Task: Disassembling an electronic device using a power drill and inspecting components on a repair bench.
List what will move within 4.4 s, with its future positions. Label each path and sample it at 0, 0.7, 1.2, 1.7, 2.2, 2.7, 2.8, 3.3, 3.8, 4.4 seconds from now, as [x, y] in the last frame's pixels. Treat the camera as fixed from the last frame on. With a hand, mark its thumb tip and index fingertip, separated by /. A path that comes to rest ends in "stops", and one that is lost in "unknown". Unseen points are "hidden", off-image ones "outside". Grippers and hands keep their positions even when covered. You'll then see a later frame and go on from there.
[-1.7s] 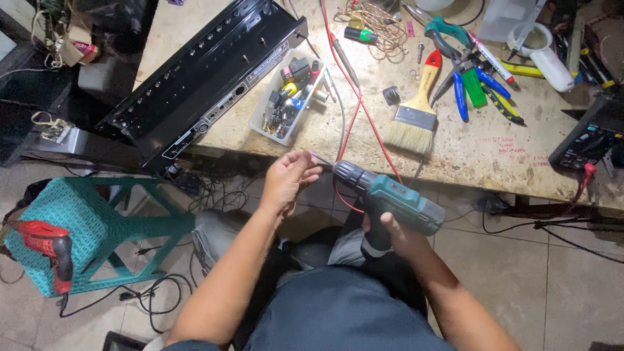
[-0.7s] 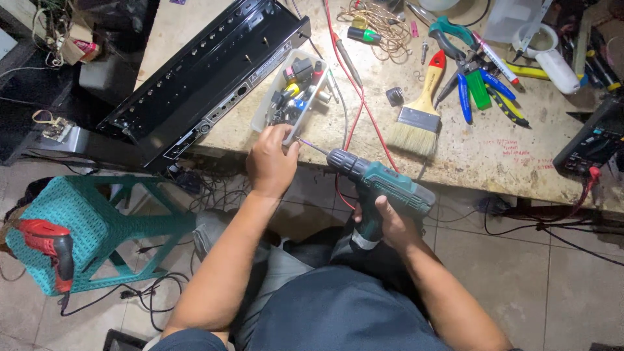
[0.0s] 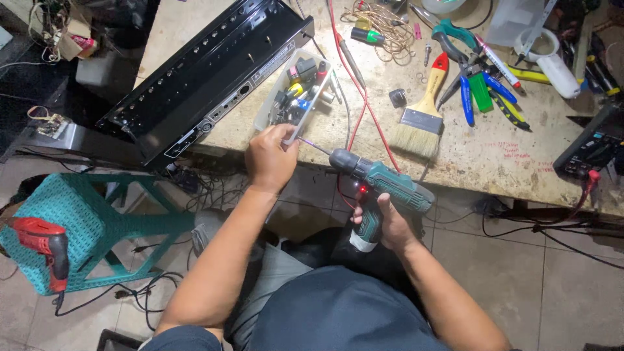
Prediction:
teal cordless drill: [386, 186] [385, 184] [385, 188] [401, 192] [408, 192] [414, 207] [417, 208] [415, 210] [416, 211] [421, 204]
left hand: [298, 144]/[295, 132] [297, 144]/[296, 133] [297, 144]/[296, 133] [300, 144]/[289, 120] [329, 148]/[332, 148] [334, 130]/[338, 134] [331, 130]/[336, 135] [324, 128]/[330, 139] [323, 129]/[332, 140] [309, 143]/[288, 128]
right hand: [385, 194]/[355, 199] [385, 192]/[355, 197] [372, 198]/[354, 201] [379, 202]/[368, 210] [392, 201]/[379, 193] [403, 221]/[385, 207] [399, 223]/[383, 209] [388, 225]/[378, 212] [385, 221]/[375, 211] [385, 217]/[375, 212]

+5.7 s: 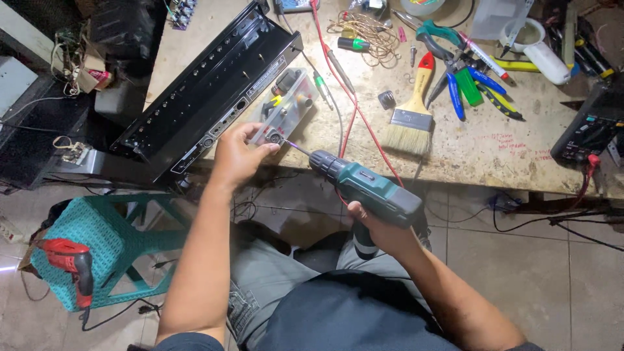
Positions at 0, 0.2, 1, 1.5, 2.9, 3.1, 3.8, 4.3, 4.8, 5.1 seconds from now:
teal cordless drill: [371, 189] [368, 189] [368, 180] [366, 177] [472, 175] [464, 163] [455, 127] [464, 121] stops
clear plastic box of connectors: [284, 107] [284, 107] [285, 106] [285, 107] [286, 121] [283, 123] [279, 130] [328, 159] [387, 161] [508, 14]
left hand: [276, 148]/[270, 128] [277, 149]/[271, 129] [278, 145]/[273, 128] [279, 147]/[274, 129] [289, 159]/[257, 123] [291, 160]/[246, 121] [289, 164]/[246, 130] [314, 198]/[290, 143] [354, 198]/[342, 127] [324, 140]/[299, 108]
right hand: [341, 203]/[345, 209] [343, 204]/[343, 212] [348, 198]/[344, 209] [343, 193]/[349, 208] [494, 198]/[499, 165] [480, 194]/[492, 153] [470, 154]/[479, 110] [384, 200]/[388, 126] [408, 192]/[403, 130] [492, 40]/[522, 17]

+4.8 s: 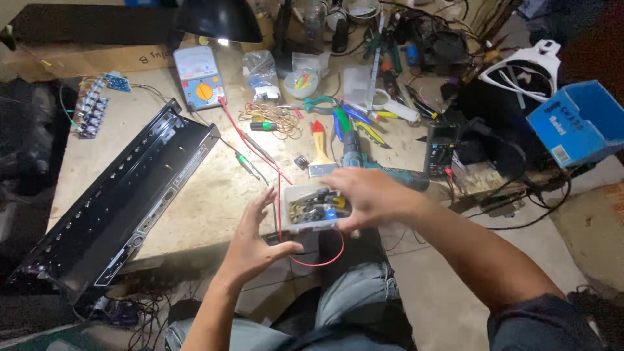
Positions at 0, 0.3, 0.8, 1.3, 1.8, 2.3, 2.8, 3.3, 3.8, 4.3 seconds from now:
clear plastic box of connectors: [315, 207] [359, 93] [353, 49] [352, 63] stops
small black socket connector: [301, 162] [301, 162] [301, 162] [301, 160] [278, 160] [230, 209] [240, 205] [232, 205] [232, 209] [235, 217]
paintbrush with red-tipped wooden handle: [321, 156] [321, 156] [321, 156] [321, 156] [321, 156] [321, 156] [321, 161] [312, 141] [290, 146] [315, 151]
left hand: [298, 245]/[271, 189] [258, 205]/[228, 183] [259, 203]/[238, 180] [256, 199]/[234, 183] [158, 236]/[133, 227] [226, 214]/[216, 199] [241, 211]/[230, 199] [234, 209]/[223, 195] [232, 213]/[226, 202] [232, 224]/[226, 214]
right hand: [338, 226]/[319, 179] [356, 109]/[368, 93] [333, 62]/[360, 64] [294, 169]/[295, 158] [275, 169]/[268, 157] [235, 213]/[231, 212] [316, 151]/[324, 137] [309, 127]/[315, 125] [295, 144]/[300, 141] [307, 143]/[313, 121]

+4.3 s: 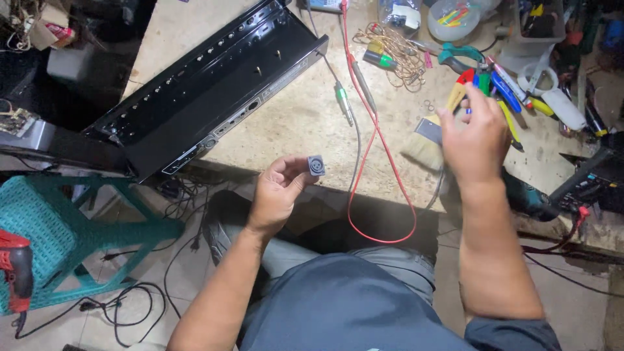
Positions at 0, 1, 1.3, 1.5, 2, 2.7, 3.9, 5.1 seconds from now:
small black socket connector: [316, 166] [302, 193] [299, 195] [297, 196] [294, 191] [265, 112] [266, 109] [259, 112]
left hand: [313, 174]/[310, 161] [288, 179]/[300, 189] [288, 177]/[302, 189] [285, 176]/[298, 189] [287, 167]/[292, 184] [241, 122]/[242, 93] [252, 120]/[246, 103] [240, 122]/[253, 97]
right hand: [435, 114]/[459, 89] [301, 209]/[305, 187] [296, 214]/[301, 187] [294, 212]/[298, 187] [294, 200]/[287, 179] [260, 123]/[267, 109] [268, 108]/[270, 101] [250, 121]/[263, 107]

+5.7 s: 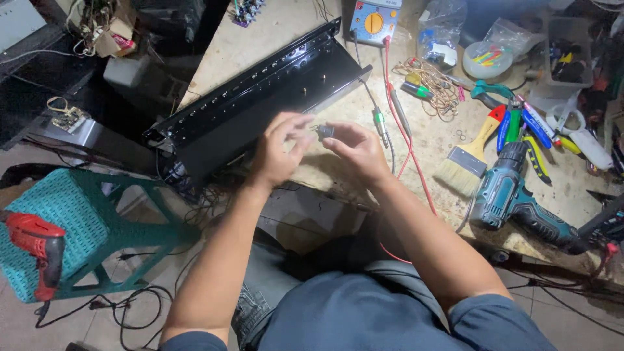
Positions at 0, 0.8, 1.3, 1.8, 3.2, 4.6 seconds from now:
small black socket connector: [325, 132] [361, 160] [360, 163] [361, 164] [361, 163] [346, 164]
left hand: [309, 138]/[314, 116] [361, 165]/[359, 151] [360, 173]/[360, 157] [360, 171]/[361, 157] [359, 165]/[358, 156] [349, 169]/[347, 158]
right hand: [318, 142]/[322, 124] [384, 189]/[386, 170] [506, 231]/[523, 193] [511, 225]/[522, 188] [506, 194]/[525, 165] [619, 107]/outside

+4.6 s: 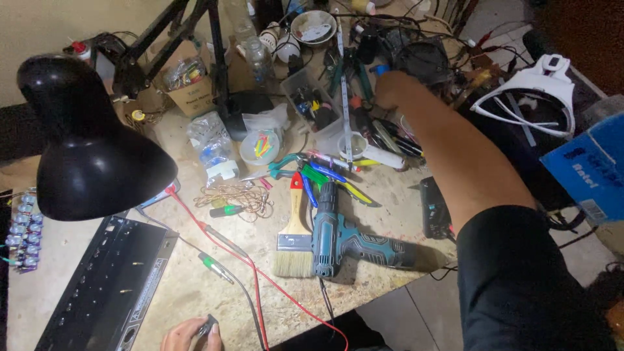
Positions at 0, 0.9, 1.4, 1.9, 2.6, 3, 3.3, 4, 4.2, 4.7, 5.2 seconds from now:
white magnifying glass: [374, 152] [374, 152] [374, 152] [374, 152] [374, 152] [374, 152] [374, 152] [374, 152] [374, 152] [374, 152] [367, 130]
right hand: [382, 104]/[391, 104] [377, 123]/[380, 113] [300, 184]/[306, 166] [322, 154]/[315, 151] [339, 224]/[349, 209] [321, 213]/[333, 193] [321, 186]/[340, 177] [335, 117]/[340, 117] [344, 119]/[354, 117] [375, 121]/[357, 105] [385, 138]/[372, 115]

